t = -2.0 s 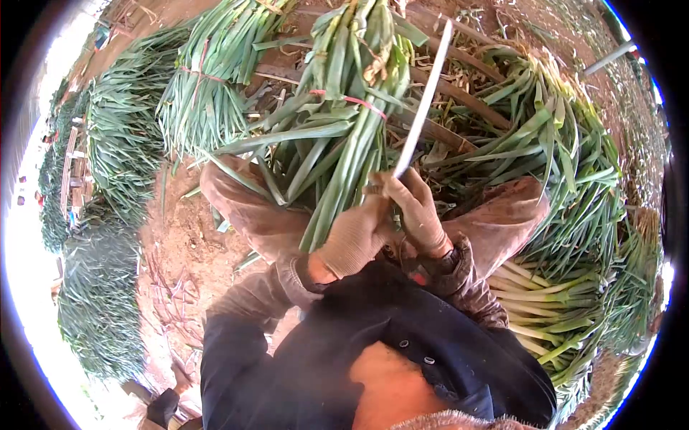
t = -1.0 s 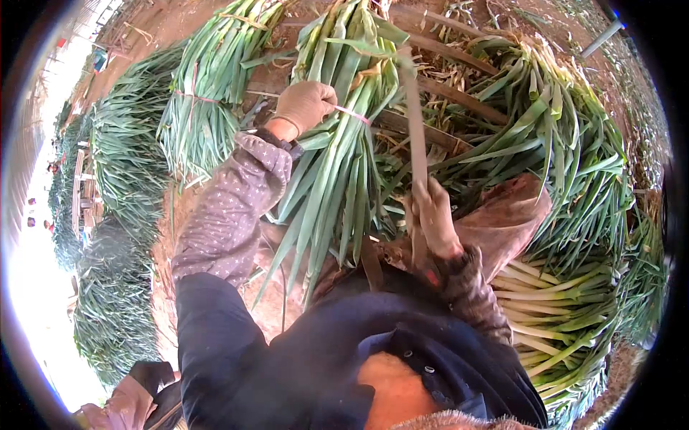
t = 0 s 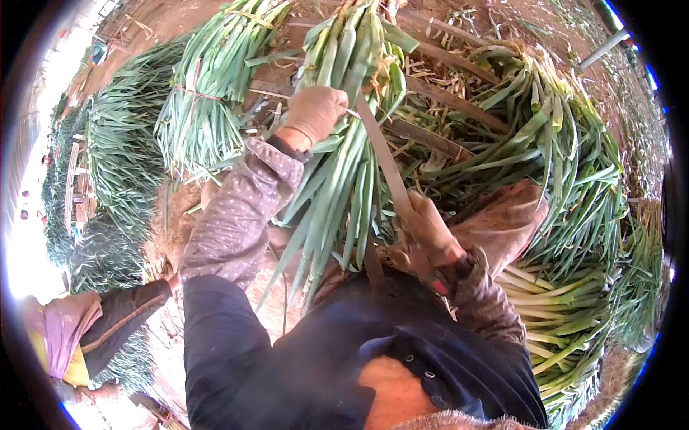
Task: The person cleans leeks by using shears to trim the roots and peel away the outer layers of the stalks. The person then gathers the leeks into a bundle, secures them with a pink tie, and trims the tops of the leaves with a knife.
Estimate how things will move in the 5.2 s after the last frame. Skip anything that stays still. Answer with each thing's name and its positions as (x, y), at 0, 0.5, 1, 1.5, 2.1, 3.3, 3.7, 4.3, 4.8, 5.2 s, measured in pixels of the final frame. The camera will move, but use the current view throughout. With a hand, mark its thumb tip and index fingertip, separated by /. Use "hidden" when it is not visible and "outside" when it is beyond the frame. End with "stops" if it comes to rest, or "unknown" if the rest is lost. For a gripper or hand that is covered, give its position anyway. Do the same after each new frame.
long knife: (388, 172) (416, 199) (457, 55) (398, 34) (394, 21) outside (254, 14) (264, 13) (268, 20) (271, 17)
pink tie: (352, 113) (312, 66) (180, 43) hidden hidden hidden hidden hidden hidden hidden
pink tie: hidden hidden outside outside outside (130, 74) (166, 78) (195, 84) (195, 72) (212, 77)
pink tie: (199, 95) (199, 95) (199, 95) (199, 95) (199, 95) (199, 95) (208, 98) (196, 120) (182, 91) (195, 88)
bundle of leeks: (213, 73) (213, 73) (213, 73) (213, 73) (213, 73) (213, 73) (226, 60) (216, 45) (215, 60) (223, 53)
left hand: (345, 107)/(342, 109) (302, 73)/(303, 72) unknown
right hand: (399, 200)/(397, 214) (432, 265)/(429, 267) (457, 82)/(452, 100) (400, 44)/(391, 49) (395, 35)/(394, 37) (265, 15)/(260, 23) (248, 28)/(247, 34) (258, 29)/(258, 34) (269, 32)/(268, 39) (270, 35)/(270, 40)

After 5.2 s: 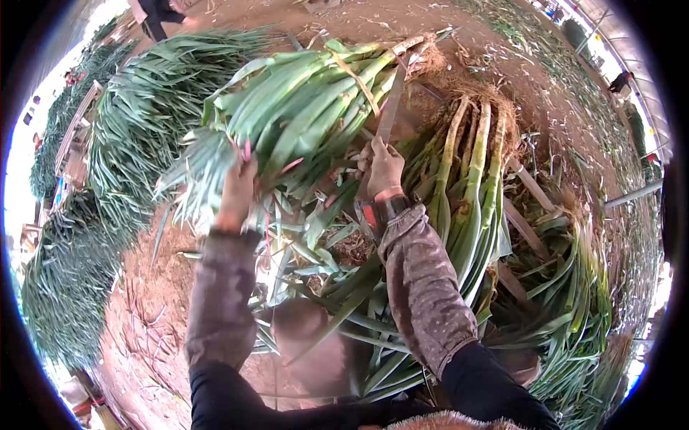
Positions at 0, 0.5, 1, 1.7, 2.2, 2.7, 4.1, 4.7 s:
long knife: (389, 114) (419, 113) (496, 296) (311, 332) (452, 343) (330, 346) hidden hidden
pink tie: (282, 170) (305, 255) (298, 242) (307, 241) (55, 258) (248, 392) hidden hidden
pink tie: (245, 150) (257, 223) (269, 250) (265, 253) (90, 245) (263, 388) hidden hidden
bundle of leeks: (465, 204) (465, 204) (465, 204) (465, 204) (465, 204) (465, 204) (465, 204) (447, 225)
bundle of leeks: (296, 113) (320, 156) (318, 176) (315, 162) (347, 153) stops
left hand: (252, 163)/(254, 163) (291, 242)/(297, 239) (245, 244)/(250, 246) (235, 242)/(241, 254) (34, 292)/(29, 280) (277, 401)/(278, 397) (372, 384)/(332, 342) (339, 213)/(358, 185)
right hand: (376, 138)/(374, 147) (409, 138)/(401, 148) (483, 350)/(471, 352) (327, 363)/(335, 371) (442, 411)/(432, 409) (377, 399)/(373, 399) (496, 299)/(494, 287) (421, 273)/(428, 259)

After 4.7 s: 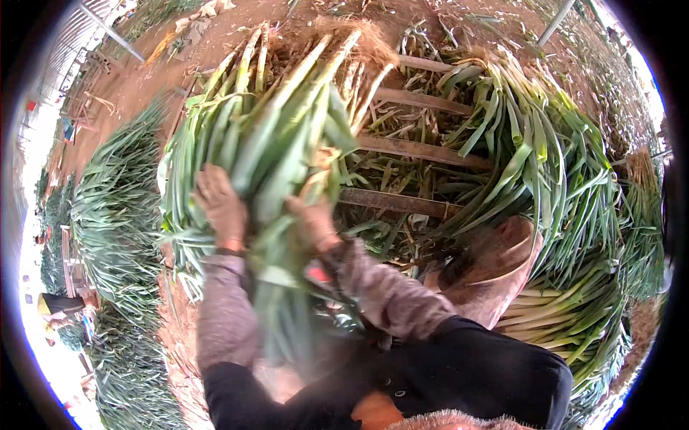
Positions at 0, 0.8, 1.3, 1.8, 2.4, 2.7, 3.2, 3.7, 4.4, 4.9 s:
air gun with yellow hose: hidden hidden hidden (435, 289) (483, 315) (440, 288) (462, 334) (457, 245) (433, 243) (428, 208)
bundle of leeks: (296, 145) (327, 194) stops
left hand: (219, 191)/(211, 165) (397, 257)/(385, 213) (339, 227)/(365, 201) (412, 288)/(422, 266) (456, 309)/(495, 297) (450, 321)/(468, 288) (461, 365)/(480, 332) (445, 283)/(447, 272) (409, 211)/(399, 199) (410, 215)/(403, 206)
right hand: (291, 193)/(311, 180) (409, 254)/(413, 248) (404, 301)/(405, 303) (435, 304)/(430, 307) outside/(528, 423) (483, 381)/(489, 375) (447, 388)/(484, 312) (449, 307)/(454, 269) (433, 277)/(440, 260) (429, 233)/(437, 215)

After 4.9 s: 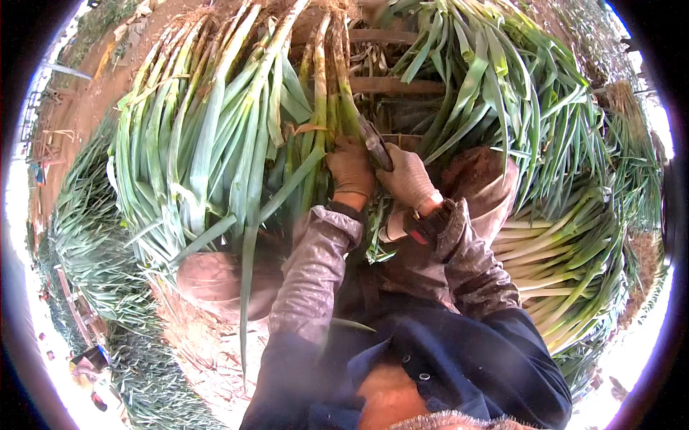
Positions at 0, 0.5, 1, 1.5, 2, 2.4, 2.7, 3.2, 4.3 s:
air gun with yellow hose: (372, 142) (357, 60) (390, 175) (390, 162) (366, 94) (366, 56) (387, 95) (356, 162) (371, 93)
single leek: (348, 102) (346, 96) (348, 103) (349, 104) (348, 97) (362, 95) (376, 95) stops
single leek: (321, 97) (321, 97) (321, 97) (321, 97) (321, 97) (321, 97) (332, 97) (324, 97) (343, 80)
left hand: (360, 154)/(351, 146) (365, 162)/(347, 143) (369, 165)/(345, 144) (367, 165)/(346, 144) (366, 163)/(350, 146) (391, 162)/(377, 151) (360, 154)/(355, 143) (325, 149)/(319, 135) (355, 134)/(350, 129)
right hand: (378, 168)/(385, 148) (351, 79)/(369, 88) (393, 206)/(398, 204) (392, 191)/(398, 192) (369, 118)/(375, 122) (362, 82)/(368, 85) (387, 125)/(388, 123) (364, 196)/(373, 194) (373, 124)/(378, 126)

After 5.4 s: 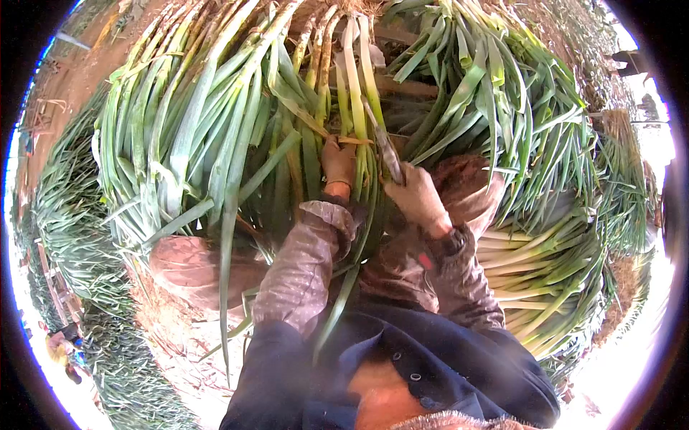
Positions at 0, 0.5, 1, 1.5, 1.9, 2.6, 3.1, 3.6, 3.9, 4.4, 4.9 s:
air gun with yellow hose: (386, 150) (379, 107) (348, 178) (337, 125) (339, 72) (350, 112) (333, 164) (333, 87) (339, 50) (349, 103) (338, 128)
single leek: (372, 97) (415, 93) (400, 99) stops
single leek: (356, 102) (410, 93) (398, 109) stops
single leek: hidden (320, 91) (312, 108) (311, 95) (312, 79) (355, 107) stops
single leek: hidden hidden hidden hidden hidden (307, 82) (307, 90) (307, 86) (310, 79) (321, 83) (335, 92)
left hand: (351, 141)/(350, 138) (394, 162)/(394, 154) (309, 156)/(302, 143) (317, 137)/(310, 127) (319, 135)/(311, 129) (327, 146)/(314, 128) (305, 145)/(300, 131) (305, 147)/(298, 133) (314, 145)/(297, 128) (333, 146)/(312, 130) (310, 143)/(296, 124)
right hand: (390, 183)/(399, 180) (379, 137)/(385, 141) (356, 211)/(366, 207) (338, 152)/(350, 148) (338, 96)/(352, 98) (359, 149)/(365, 145) (339, 195)/(348, 191) (332, 112)/(342, 113) (339, 71)/(348, 75) (351, 125)/(359, 127) (338, 152)/(346, 141)

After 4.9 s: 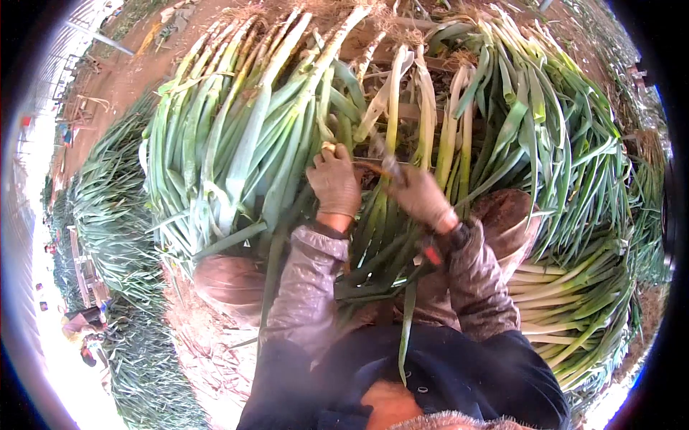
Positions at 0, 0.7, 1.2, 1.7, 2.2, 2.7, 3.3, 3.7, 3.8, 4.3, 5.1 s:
air gun with yellow hose: (390, 163) (406, 223) (392, 157) (391, 95) (440, 129) (415, 225) (412, 209) (413, 153) (415, 139) (378, 161) (350, 160)
single leek: (325, 124) (368, 145) (366, 141) (370, 129) (395, 140) (392, 153) (398, 147) stops
left hand: (362, 175)/(349, 156) (366, 190)/(358, 178) (356, 178)/(353, 180) (358, 177)/(354, 180) (388, 181)/(391, 186) (379, 176)/(381, 181) (372, 177)/(375, 174) (389, 181)/(384, 177) (399, 183)/(392, 178) (350, 180)/(343, 168) (314, 132)/(308, 120)
right hand: (389, 187)/(396, 176) (406, 255)/(418, 246) (397, 187)/(404, 182) (391, 116)/(400, 114) (433, 155)/(439, 159) (408, 256)/(413, 260) (405, 238)/(407, 241) (411, 180)/(419, 189) (410, 163)/(417, 169) (379, 198)/(387, 199) (347, 185)/(359, 185)

